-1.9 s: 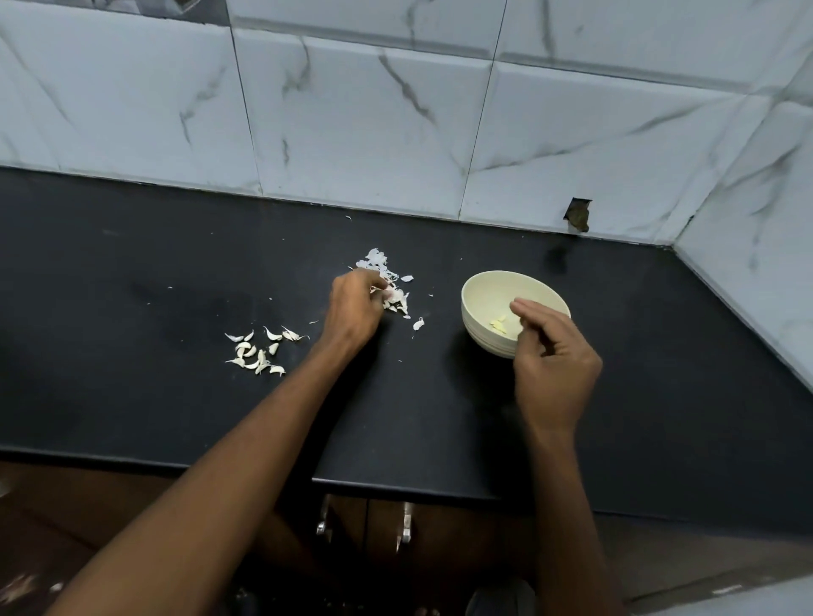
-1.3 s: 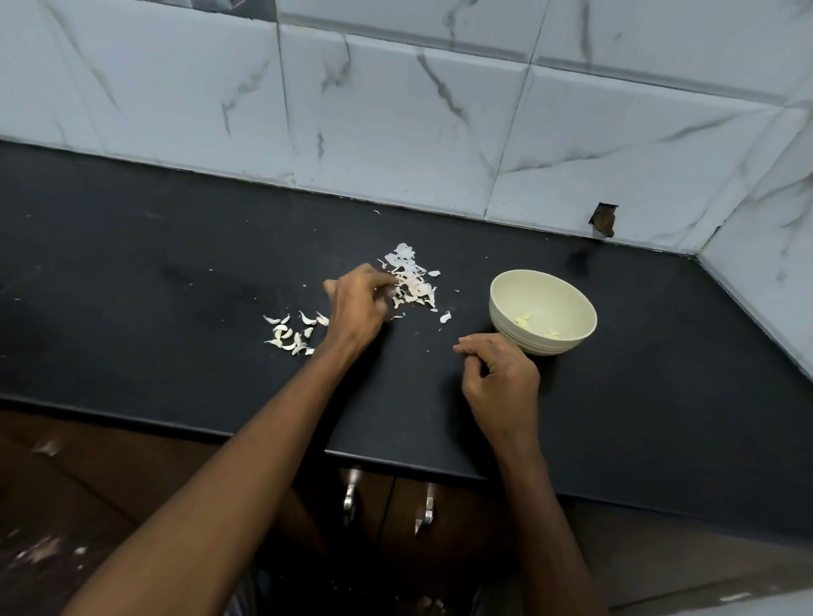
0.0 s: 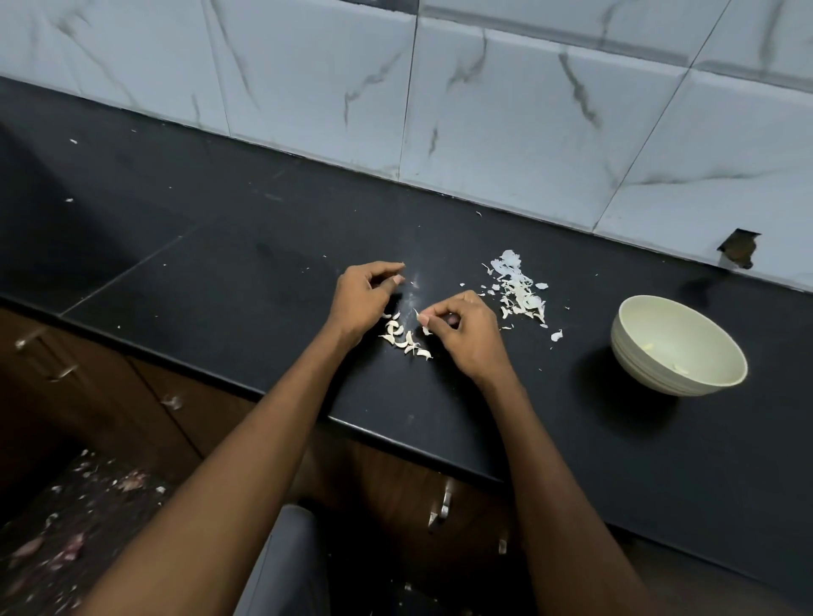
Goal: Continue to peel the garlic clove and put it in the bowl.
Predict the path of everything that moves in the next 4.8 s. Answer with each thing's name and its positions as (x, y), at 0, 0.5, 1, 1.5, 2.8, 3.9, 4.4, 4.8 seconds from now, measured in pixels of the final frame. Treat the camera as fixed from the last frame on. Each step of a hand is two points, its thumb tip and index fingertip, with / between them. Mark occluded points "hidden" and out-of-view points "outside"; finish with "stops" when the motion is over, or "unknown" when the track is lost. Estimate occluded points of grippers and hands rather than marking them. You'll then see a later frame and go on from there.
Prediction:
small garlic clove: (423, 320) (471, 302) (526, 341) (523, 345) (514, 344) (528, 342) (524, 345) (527, 339)
left hand: (396, 280)/(403, 267) (407, 284)/(416, 259) (525, 343)/(523, 342) (513, 347)/(519, 343) (505, 350)/(519, 353) (521, 346)/(524, 338) (516, 348)/(524, 341) (515, 345)/(520, 337)
right hand: (424, 319)/(424, 319) (471, 310)/(472, 300) (531, 348)/(529, 339) (526, 349)/(527, 339) (518, 353)/(519, 340) (534, 352)/(532, 345) (524, 354)/(528, 354) (533, 352)/(529, 343)

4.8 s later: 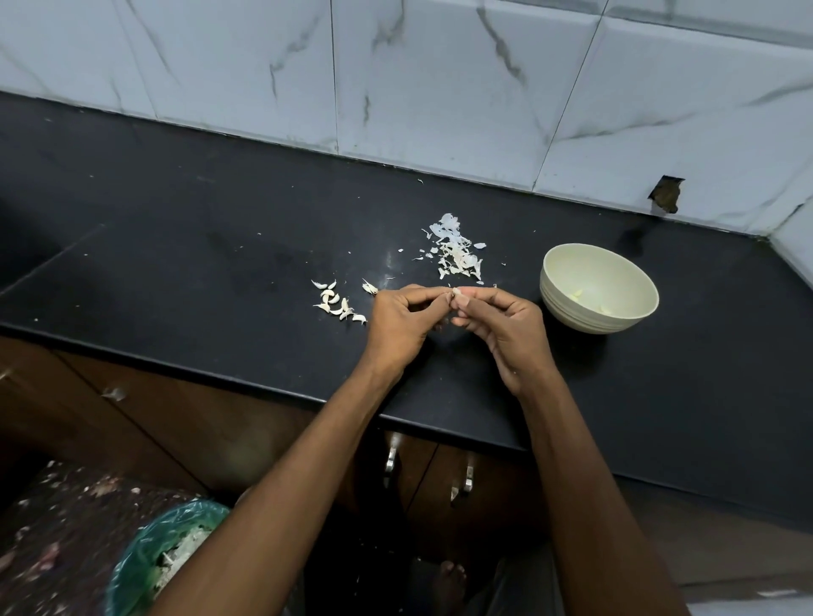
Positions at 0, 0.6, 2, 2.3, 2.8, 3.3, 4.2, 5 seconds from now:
left hand: (444, 300)/(449, 292) (454, 292)/(455, 264) (463, 293)/(467, 290) (462, 296)/(465, 293) (457, 297)/(462, 293) (459, 294)/(465, 290) (465, 302)/(470, 293) (468, 303)/(470, 299)
right hand: (460, 305)/(457, 298) (474, 298)/(471, 289) (469, 300)/(469, 289) (467, 304)/(467, 288) (464, 304)/(464, 289) (471, 295)/(467, 289) (475, 300)/(461, 299) (474, 299)/(461, 301)

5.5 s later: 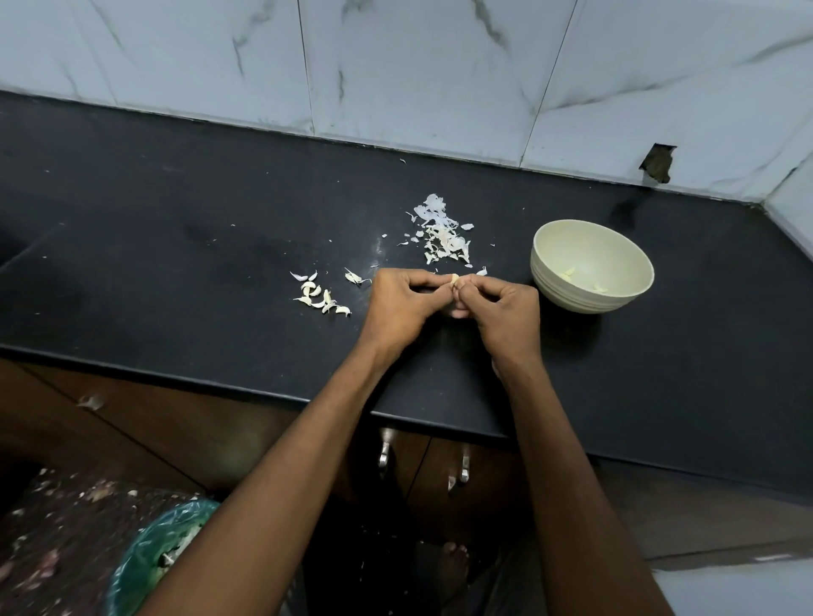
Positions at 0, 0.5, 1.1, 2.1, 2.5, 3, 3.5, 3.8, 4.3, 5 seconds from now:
left hand: (453, 290)/(454, 282) (442, 278)/(442, 275) (433, 279)/(443, 277) (446, 285)/(443, 278) (444, 283)/(444, 279) (441, 286)/(442, 281) (438, 280)/(442, 277) (438, 282)/(443, 279) (438, 278)/(438, 274) (441, 283)/(445, 286)
right hand: (461, 288)/(451, 293) (474, 280)/(464, 283) (458, 278)/(455, 262) (454, 284)/(449, 275) (456, 284)/(452, 271) (453, 286)/(447, 276) (458, 288)/(451, 279) (454, 285)/(449, 276) (461, 285)/(458, 275) (456, 283)/(452, 278)

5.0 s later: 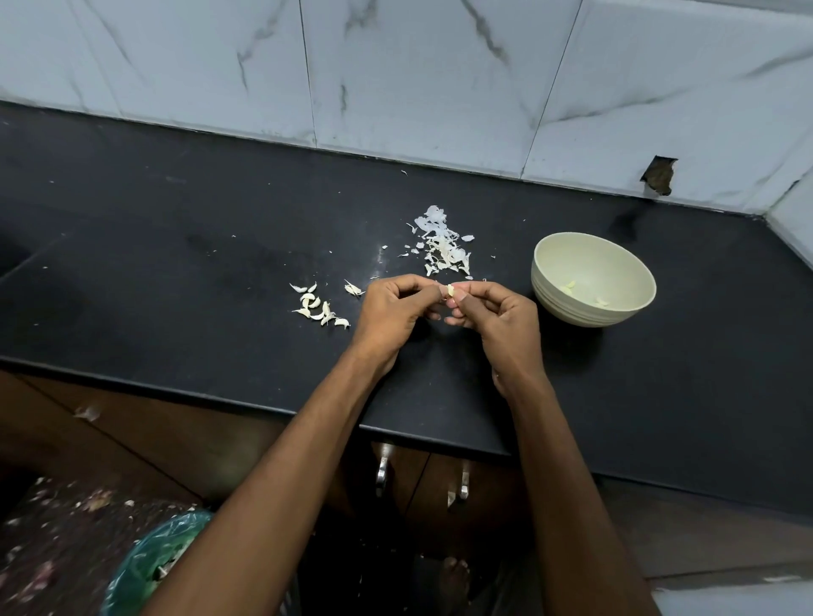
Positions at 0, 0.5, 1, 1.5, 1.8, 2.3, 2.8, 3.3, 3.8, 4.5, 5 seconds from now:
left hand: (441, 295)/(445, 298) (438, 293)/(443, 295) (440, 290)/(448, 293) (444, 293)/(451, 291) (442, 294)/(449, 293) (442, 296)/(443, 296) (448, 297)/(443, 299) (444, 291)/(452, 293) (441, 299)/(450, 298) (430, 286)/(431, 272) (384, 280)/(402, 256)
right hand: (456, 296)/(452, 290) (455, 293)/(451, 282) (456, 294)/(454, 281) (458, 297)/(461, 282) (457, 297)/(459, 281) (456, 297)/(456, 280) (456, 300)/(455, 285) (460, 298)/(458, 282) (463, 302)/(455, 291) (592, 256)/(600, 236) (467, 255)/(431, 299)

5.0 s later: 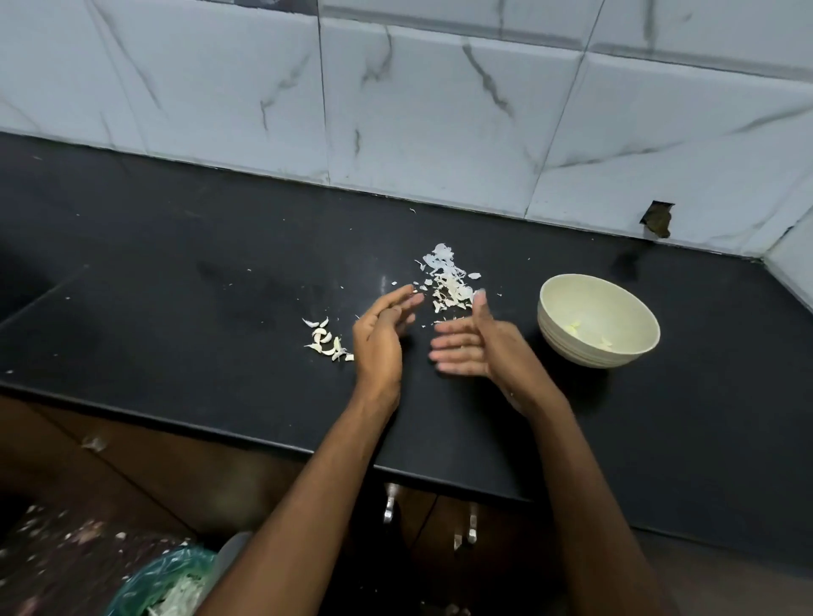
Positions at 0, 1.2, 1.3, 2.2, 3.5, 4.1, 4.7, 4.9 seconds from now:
slender garlic clove: hidden hidden hidden (388, 359) (430, 335) (446, 329) stops
garlic piece with thin stalk: (363, 324) (363, 324) (363, 324) (363, 324) (363, 324) (398, 339) (384, 339) (378, 331)
left hand: (393, 317)/(411, 294) (302, 325)/(309, 306) (302, 329)/(311, 308) (339, 323)/(352, 305) (347, 321)/(354, 308) (367, 341)/(387, 344) (378, 344)/(395, 330) (367, 337)/(390, 318)
right hand: (475, 295)/(438, 335) (374, 340)/(373, 339) (389, 332)/(387, 328) (386, 361)/(388, 354) (438, 332)/(437, 335) (442, 334)/(447, 319) (445, 338)/(448, 318) (450, 333)/(447, 321)

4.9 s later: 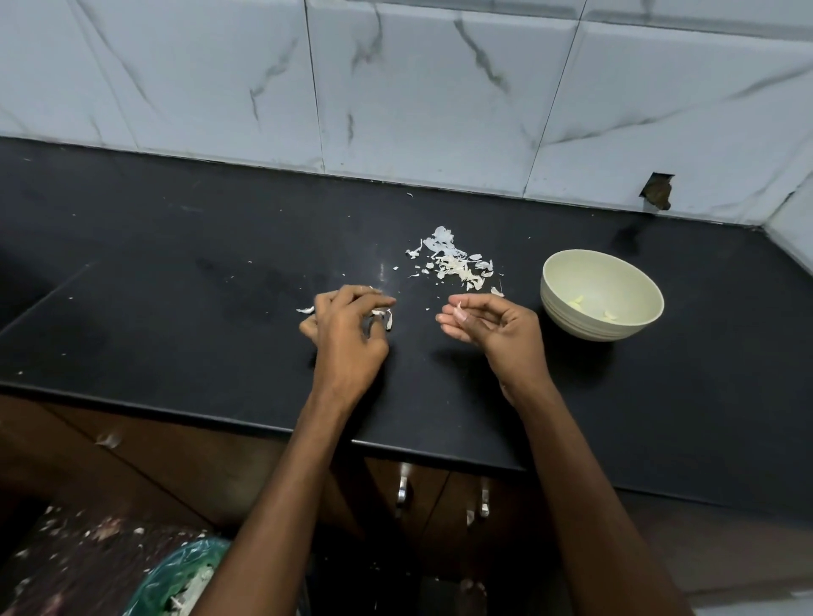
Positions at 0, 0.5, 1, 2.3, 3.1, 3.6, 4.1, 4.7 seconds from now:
garlic piece with thin stalk: (385, 315) (350, 325) (350, 325) (350, 325) (350, 325) (350, 325) (350, 325) hidden
left hand: (373, 323)/(396, 302) (452, 307)/(458, 306) (449, 313)/(451, 308) (448, 323)/(450, 335) (435, 315)/(442, 310) (439, 322)/(447, 315) (432, 328)/(438, 334) (396, 329)/(408, 312)

